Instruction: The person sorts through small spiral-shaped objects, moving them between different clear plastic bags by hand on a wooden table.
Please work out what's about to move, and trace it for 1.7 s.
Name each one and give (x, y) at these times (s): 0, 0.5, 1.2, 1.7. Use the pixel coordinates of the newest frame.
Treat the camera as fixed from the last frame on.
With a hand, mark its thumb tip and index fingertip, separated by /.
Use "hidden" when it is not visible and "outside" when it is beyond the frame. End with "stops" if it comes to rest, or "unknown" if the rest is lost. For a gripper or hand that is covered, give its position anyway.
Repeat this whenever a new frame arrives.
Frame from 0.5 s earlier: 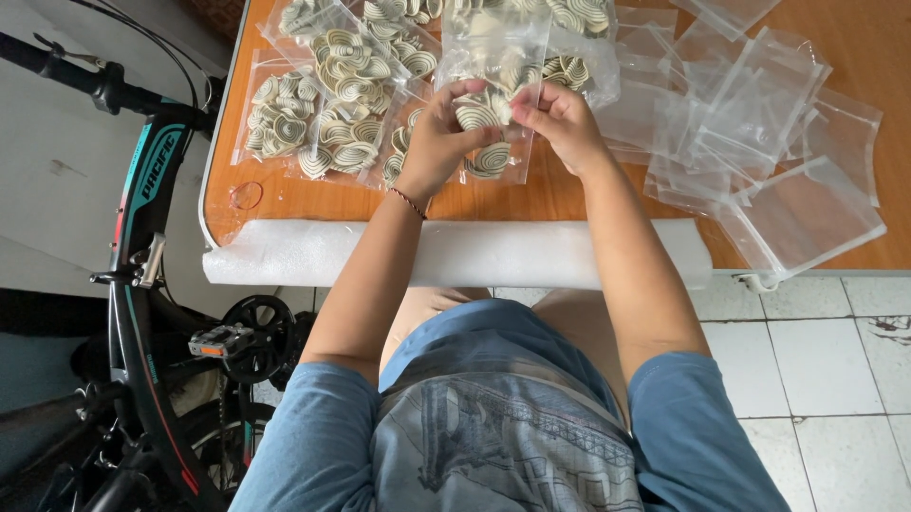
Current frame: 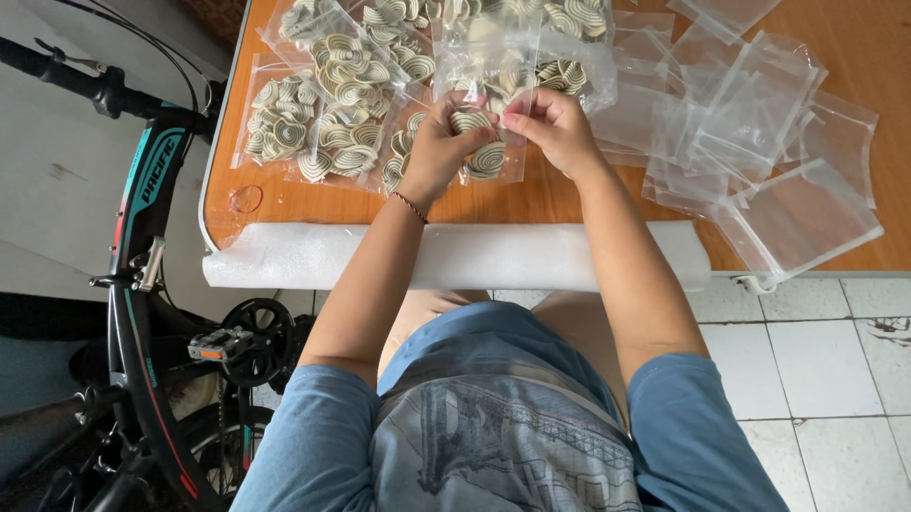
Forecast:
small clear plastic bag with spiral snacks: (487, 125) (476, 115) (419, 88) (421, 93)
left hand: (493, 130)/(484, 106) (478, 107)/(475, 102) (432, 88)/(428, 77) (439, 91)/(431, 84)
right hand: (506, 119)/(508, 118) (541, 89)/(527, 103) (543, 104)/(537, 105) (530, 127)/(529, 120)

